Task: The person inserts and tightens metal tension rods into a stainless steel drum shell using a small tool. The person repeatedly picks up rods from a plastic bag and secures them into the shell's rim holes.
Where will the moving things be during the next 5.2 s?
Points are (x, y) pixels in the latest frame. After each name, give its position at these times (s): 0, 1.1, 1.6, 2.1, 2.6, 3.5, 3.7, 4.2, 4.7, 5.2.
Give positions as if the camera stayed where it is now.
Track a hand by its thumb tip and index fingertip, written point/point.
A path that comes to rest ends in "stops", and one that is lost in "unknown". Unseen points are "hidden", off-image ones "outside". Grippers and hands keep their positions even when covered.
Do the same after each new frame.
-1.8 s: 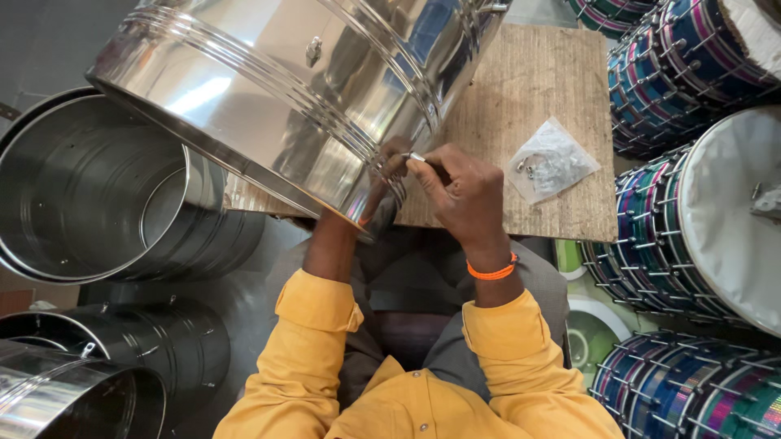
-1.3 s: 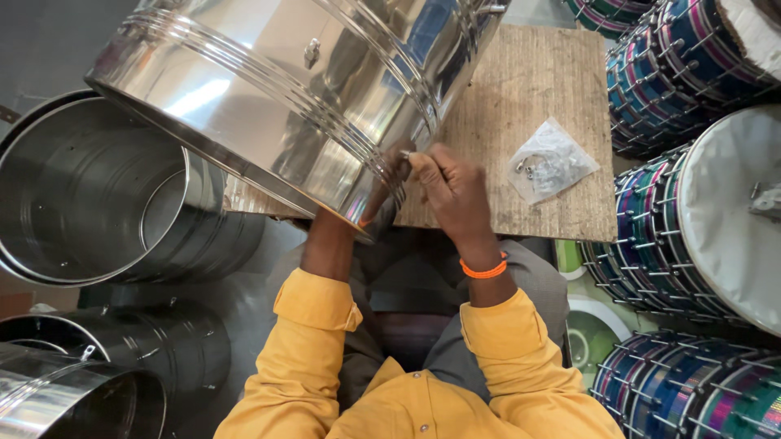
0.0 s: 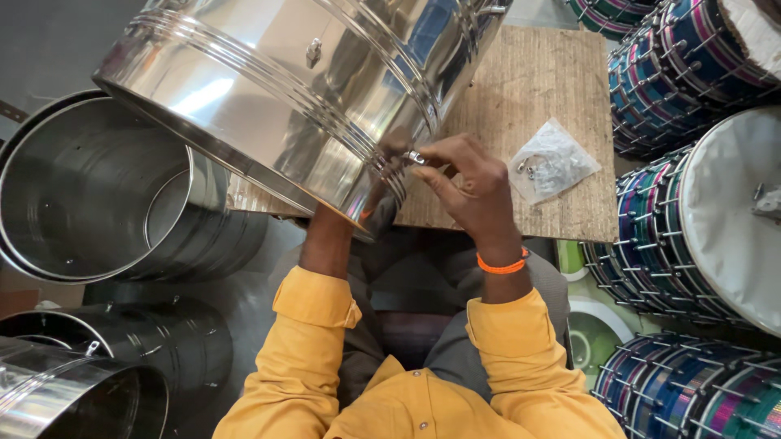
stainless steel drum shell: (307, 91) (308, 92) (309, 91) (315, 91) (317, 92) (325, 127) (314, 127) (292, 119) (316, 119) (316, 119)
small chrome lug: (415, 157) (411, 155) (415, 154) (414, 153) (361, 43) stops
left hand: (396, 159)/(398, 152) (404, 154)/(411, 143) (406, 159)/(412, 148) (412, 147)/(411, 155) (354, 220)/(360, 191) (416, 213)/(396, 172) (409, 201)/(395, 174) (418, 227)/(388, 229) (417, 266)/(395, 246) (459, 302)/(453, 293)
right hand: (417, 168)/(427, 151) (419, 151)/(415, 175) (414, 160)/(424, 148) (414, 152)/(435, 157) (547, 125)/(535, 127) (629, 133)/(617, 144) (639, 137)/(628, 144) (611, 129)/(609, 134) (552, 167)/(551, 156) (550, 157)/(552, 154)

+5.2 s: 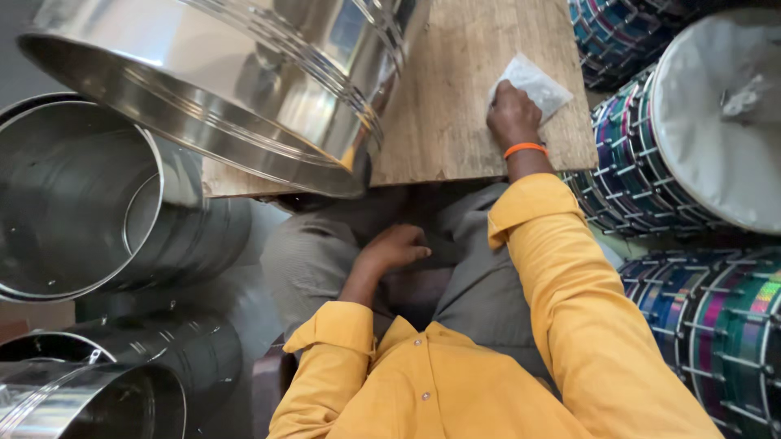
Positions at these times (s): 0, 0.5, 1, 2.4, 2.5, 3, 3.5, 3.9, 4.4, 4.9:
stainless steel drum shell: (238, 73) (238, 73) (238, 73) (238, 73) (238, 73) (238, 73) (238, 73) (238, 73) (239, 71) (248, 54)
small chrome lug: hidden (445, 164) (411, 207) (412, 197) (409, 200) (409, 200) (423, 168) (405, 103) (386, 92) (379, 96)
left hand: (429, 253)/(423, 247) (416, 221)/(415, 208) (411, 212)/(407, 205) (406, 208)/(405, 203) (406, 208)/(406, 204) (410, 209)/(410, 204) (405, 217)/(408, 210) (385, 235)/(380, 238) (318, 153)/(313, 139) (353, 113)/(351, 94)
right hand: (498, 100)/(500, 97) (455, 171)/(449, 163) (420, 213)/(419, 209) (411, 202)/(408, 192) (413, 202)/(414, 197) (412, 199)/(417, 200) (430, 166)/(427, 159) (413, 106)/(416, 94) (388, 98)/(394, 86) (383, 102)/(387, 89)

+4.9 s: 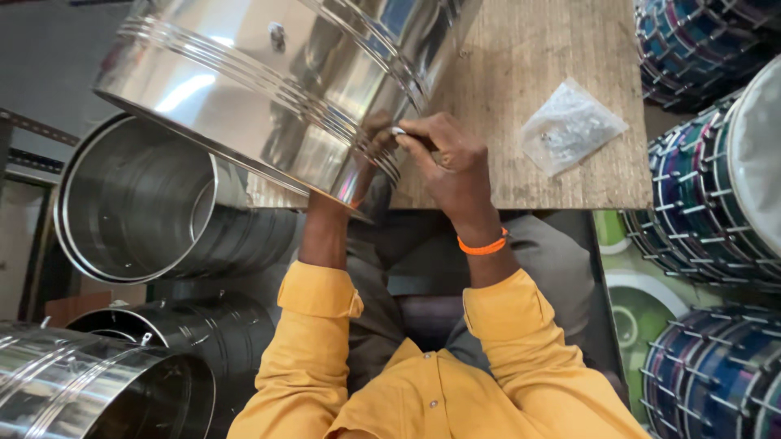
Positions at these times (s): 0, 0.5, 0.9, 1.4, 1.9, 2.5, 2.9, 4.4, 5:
left hand: (383, 137)/(384, 117) (388, 135)/(396, 124) (390, 132)/(396, 121) (394, 134)/(400, 121) (374, 148)/(389, 128) (367, 142)/(376, 122) (373, 144)/(381, 121) (380, 147)/(389, 128) (398, 142)/(402, 128)

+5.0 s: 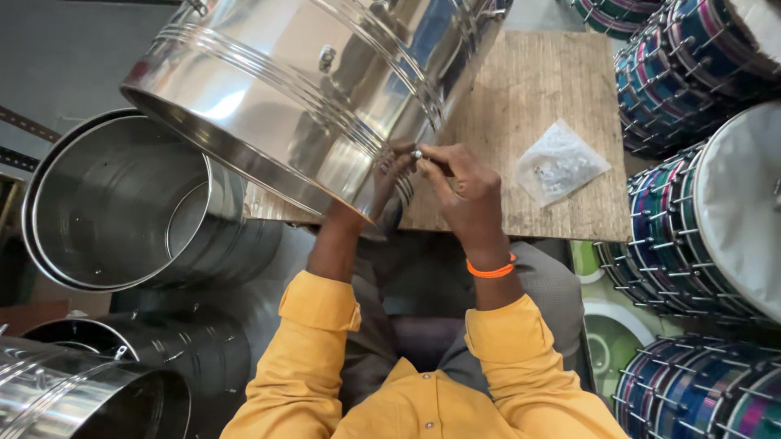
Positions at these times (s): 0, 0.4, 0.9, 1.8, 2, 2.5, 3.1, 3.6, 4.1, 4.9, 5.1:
stainless steel drum shell: (320, 98) (322, 100) (301, 103) (300, 102) (302, 102) (305, 93) (312, 99) (315, 100) (309, 111) (289, 100) (297, 106)
small chrome lug: (417, 154) (410, 158) (399, 153) (408, 152) (413, 146) (330, 59) stops
left hand: (407, 160)/(410, 147) (413, 160)/(421, 153) (405, 140)/(411, 162) (406, 151)/(413, 147) (406, 149)/(408, 164) (367, 180)/(362, 158) (415, 223)/(384, 175) (413, 201)/(405, 172) (363, 182)/(351, 150) (395, 227)/(369, 241) (406, 229)/(389, 225)
right hand: (421, 160)/(425, 145) (415, 162)/(426, 154) (412, 149)/(413, 178) (410, 157)/(420, 175) (415, 148)/(421, 173) (460, 139)/(447, 164) (659, 122)/(632, 147) (543, 175)/(542, 171) (562, 182)/(570, 166) (555, 166)/(551, 153) (553, 163)/(547, 157)

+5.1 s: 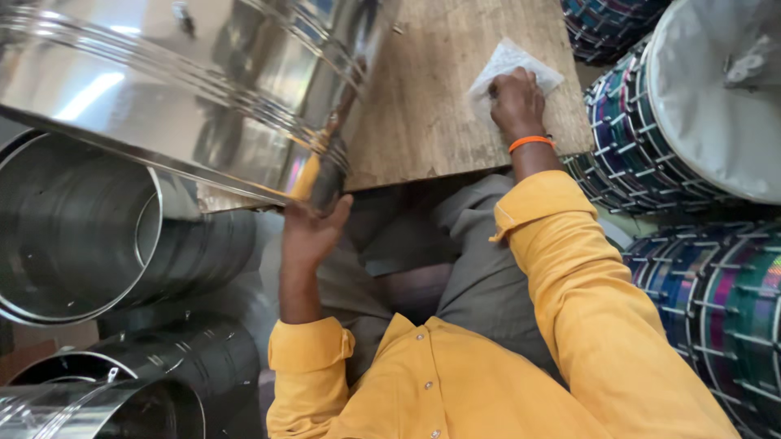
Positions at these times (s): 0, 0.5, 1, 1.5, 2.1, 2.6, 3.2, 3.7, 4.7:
stainless steel drum shell: (195, 85) (203, 80) (248, 79) (248, 79) (248, 79) (248, 79) (248, 79) (248, 79) (196, 103)
small chrome lug: (501, 84) (522, 61) (436, 136) (417, 183) (396, 185) (373, 200) (368, 205) (367, 91) (321, 109)
left hand: (350, 194)/(334, 194) (352, 214)/(321, 213) (400, 208)/(386, 172) (415, 197)/(409, 178) (396, 193)/(391, 181) (370, 210)/(367, 199) (358, 213)/(353, 205) (232, 178)/(223, 161) (325, 118)/(332, 104)
right hand: (500, 95)/(493, 90) (514, 64)/(527, 59) (461, 121)/(449, 120) (430, 175)/(424, 162) (402, 173)/(401, 172) (385, 197)/(382, 187) (371, 177)/(358, 185) (378, 94)/(370, 80) (334, 116)/(330, 101)

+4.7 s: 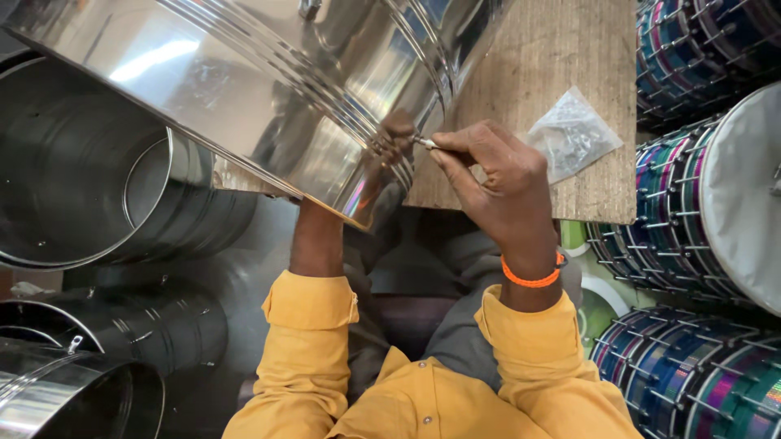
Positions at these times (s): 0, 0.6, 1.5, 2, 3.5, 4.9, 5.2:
stainless steel drum shell: (269, 83) (271, 68) (276, 70) (277, 68) (278, 77) stops
left hand: (393, 130)/(402, 116) (404, 144)/(410, 127) (399, 131)/(412, 122) (406, 132)/(412, 121) (412, 146)/(417, 141) (411, 142)/(408, 120) (382, 149)/(386, 117)
right hand: (437, 153)/(441, 138) (432, 150)/(431, 130) (428, 154)/(428, 131) (432, 137)/(454, 157) (426, 147)/(436, 144) (427, 146)/(429, 133) (427, 147)/(432, 134)

